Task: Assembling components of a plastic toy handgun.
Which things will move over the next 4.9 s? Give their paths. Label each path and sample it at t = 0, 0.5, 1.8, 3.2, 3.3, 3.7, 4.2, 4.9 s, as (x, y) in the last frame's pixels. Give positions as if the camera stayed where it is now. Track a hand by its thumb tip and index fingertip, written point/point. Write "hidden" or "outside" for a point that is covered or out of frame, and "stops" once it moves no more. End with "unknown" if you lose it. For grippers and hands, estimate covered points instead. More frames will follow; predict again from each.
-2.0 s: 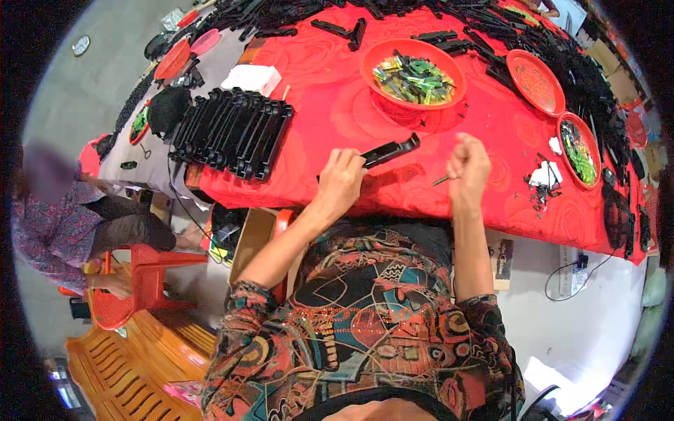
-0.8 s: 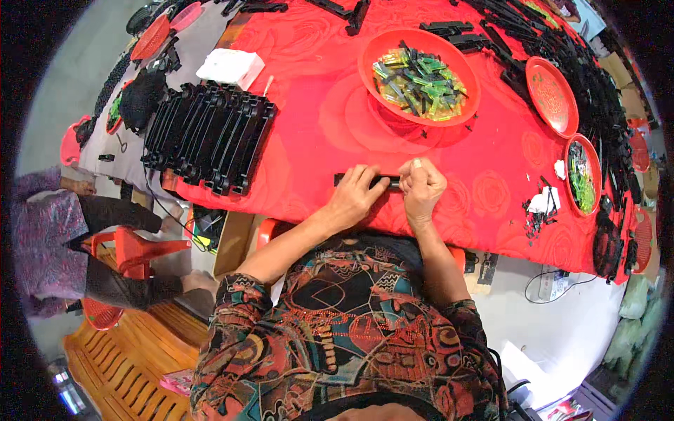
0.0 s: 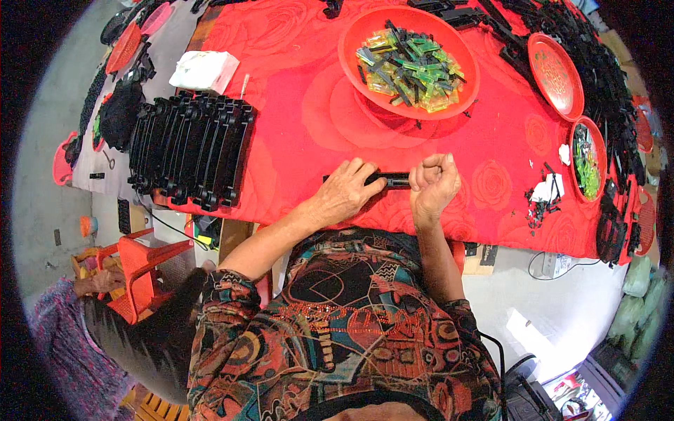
long black plastic toy gun slide: (383, 180) (383, 181) (381, 182) (384, 184) (385, 182) (382, 179) (293, 153) (171, 155)
thin metal rod tool: (434, 172) (434, 173) hidden hidden hidden hidden (427, 192) (400, 196)
left hand: (372, 193)/(380, 181) (373, 195)/(379, 184) (373, 197)/(381, 184) (375, 193)/(379, 180) (377, 192)/(379, 180) (376, 190)/(374, 183) (296, 168)/(288, 163) (187, 139)/(172, 133)
right hand: (453, 155)/(429, 163) (455, 157)/(429, 164) (452, 147)/(431, 166) (441, 141)/(423, 162) (444, 142)/(425, 163) (448, 144)/(436, 160) (477, 161)/(459, 178) (432, 160)/(415, 176)

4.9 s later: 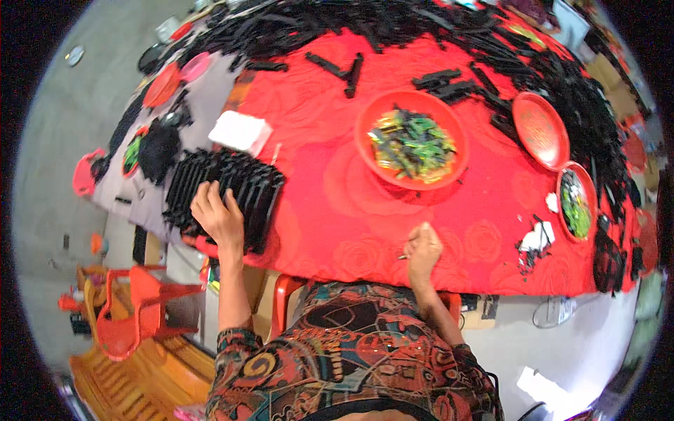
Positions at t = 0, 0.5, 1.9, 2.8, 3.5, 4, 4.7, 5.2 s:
long black plastic toy gun slide: hidden hidden (460, 111) (402, 225) (391, 236) stops
thin metal rod tool: (403, 256) (400, 240) hidden (399, 241) (446, 203) hidden hidden (400, 231)
small flat black strip: hidden hidden hidden hidden hidden hidden (431, 132) (378, 237)
left hand: (229, 190)/(217, 182) (390, 243)/(394, 237) (356, 199)/(349, 170) (380, 247)/(377, 215) (369, 242)/(374, 224) (366, 243)/(369, 224) (363, 237)/(354, 213) (373, 238)/(375, 232)
right hand: (430, 225)/(416, 238) (411, 232)/(406, 243) (459, 119)/(462, 111) (397, 235)/(406, 234) (435, 195)/(439, 192) (405, 139)/(407, 131) (422, 133)/(427, 133) (384, 232)/(382, 237)

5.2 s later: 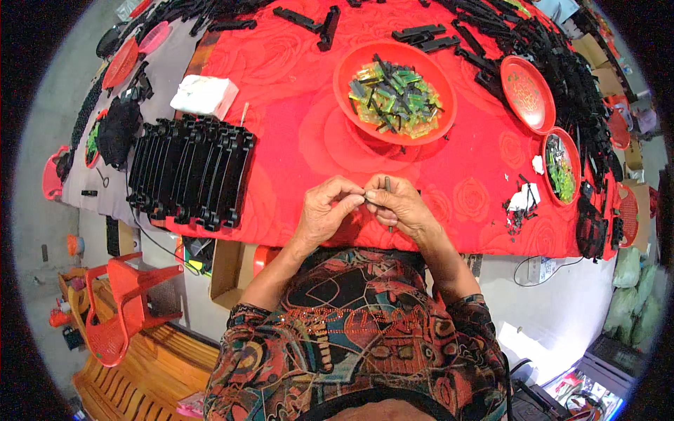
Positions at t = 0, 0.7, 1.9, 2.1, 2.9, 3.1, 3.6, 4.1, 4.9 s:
thin metal rod tool: (388, 189) (398, 222) (444, 188) (444, 188) (453, 187) (453, 186) (456, 189) (443, 198) (414, 218)
small flat black strip: (364, 197) (370, 226) (428, 183) stops
small translucent yellow plastic insert: hidden hidden hidden hidden hidden hidden hidden (376, 65) (383, 215)
left hand: (359, 198)/(360, 191) (361, 223)/(356, 225) (371, 118)/(363, 111) (365, 111)/(364, 111) (366, 108)/(363, 104) (365, 108)/(361, 104) (358, 92)/(355, 89) (382, 86)/(376, 81) (365, 221)/(360, 205)
right hand: (370, 191)/(367, 197) (377, 225)/(380, 226) (433, 183)/(442, 191) (433, 181)/(442, 190) (443, 179)/(448, 191) (443, 178)/(447, 191) (446, 182)/(447, 193) (452, 177)/(452, 180) (393, 219)/(397, 218)

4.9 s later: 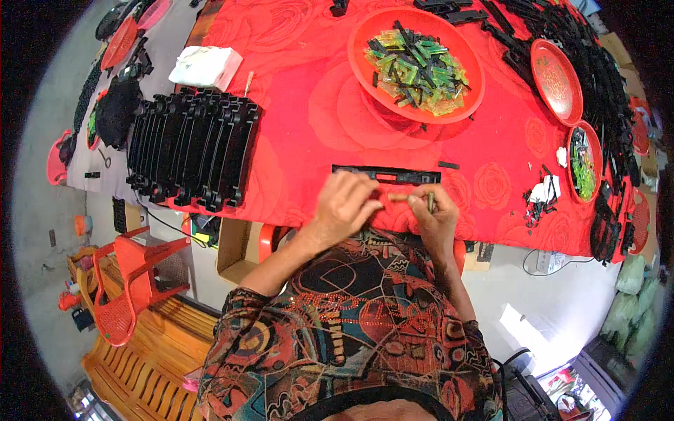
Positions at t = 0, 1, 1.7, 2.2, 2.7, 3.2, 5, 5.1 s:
thin metal rod tool: (431, 202) (410, 182) (407, 187) (416, 180) (401, 188) (396, 188) (391, 181) (387, 181)
small translucent yellow plastic insert: (398, 197) (386, 178) (388, 179) (386, 173) (385, 177) (383, 177) (387, 181) (387, 181)
left hand: (379, 202)/(374, 186) (367, 185)/(371, 174) (374, 183)/(379, 176) (371, 182)/(370, 172) (370, 184)/(375, 174) (368, 183)/(373, 174) (369, 187)/(375, 180) (373, 188)/(378, 180)
right hand: (409, 201)/(413, 200) (397, 175)/(402, 174) (394, 179)/(402, 179) (401, 172)/(405, 174) (394, 181)/(396, 177) (392, 185)/(391, 178) (415, 160)/(392, 162) (409, 158)/(386, 160)

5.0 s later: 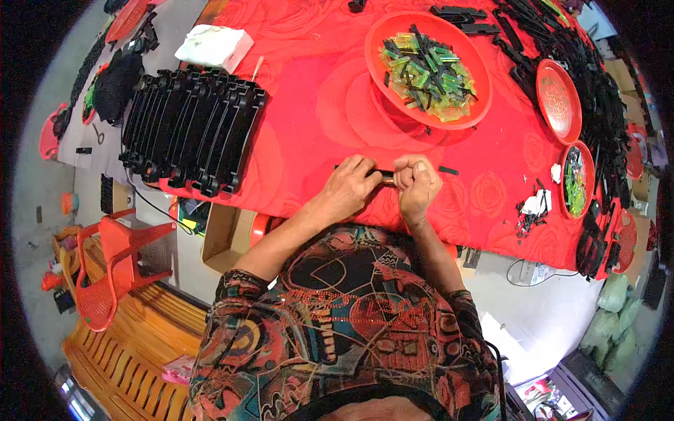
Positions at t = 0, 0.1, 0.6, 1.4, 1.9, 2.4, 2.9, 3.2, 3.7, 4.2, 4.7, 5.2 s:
thin metal rod tool: (394, 180) (390, 180) hidden hidden hidden hidden (428, 201) (426, 210) (433, 188) (420, 180) (416, 178) (413, 181)
small flat black strip: (449, 171) (449, 171) (449, 171) (449, 171) (449, 171) (461, 170) (395, 203) (395, 202) (400, 181) (385, 177) stops
left hand: (370, 185)/(376, 178) (374, 186)/(380, 178) (370, 190)/(378, 180) (374, 186)/(382, 179) (373, 183)/(383, 177) (393, 187)/(394, 182) (386, 208)/(383, 204) (385, 204)/(381, 204) (355, 175)/(355, 163) (360, 179)/(359, 166) (364, 176)/(359, 167) (367, 174)/(367, 164)
right hand: (420, 162)/(397, 162) (415, 160)/(392, 159) (402, 164)/(383, 167) (496, 170)/(476, 164) (464, 168)/(468, 162) (469, 177)/(472, 176) (408, 196)/(410, 199) (405, 204)/(408, 209) (414, 181)/(417, 189) (403, 179)/(412, 185) (401, 180)/(411, 185) (398, 183)/(409, 188)

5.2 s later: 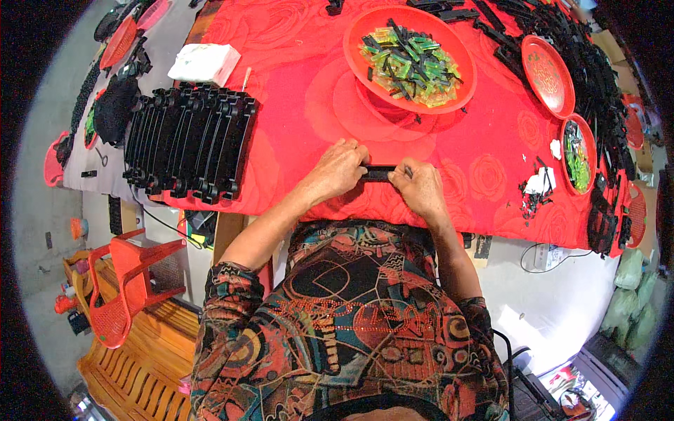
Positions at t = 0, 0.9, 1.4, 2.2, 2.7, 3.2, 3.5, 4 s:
thin metal rod tool: (408, 172) (397, 185) (396, 183) (392, 188) hidden hidden hidden (447, 196)
left hand: (362, 170)/(360, 160) (366, 185)/(361, 170) (368, 182)/(360, 169) (368, 184)/(358, 173) (366, 184)/(359, 174) (369, 178)/(363, 167) (369, 181)/(361, 170) (378, 176)/(371, 169)
right hand: (393, 175)/(405, 179) (389, 186)/(399, 188) (390, 181)/(400, 184) (389, 186)/(396, 188) (389, 185)/(398, 187) (391, 178)/(400, 182) (388, 180)/(396, 183) (466, 172)/(447, 166)

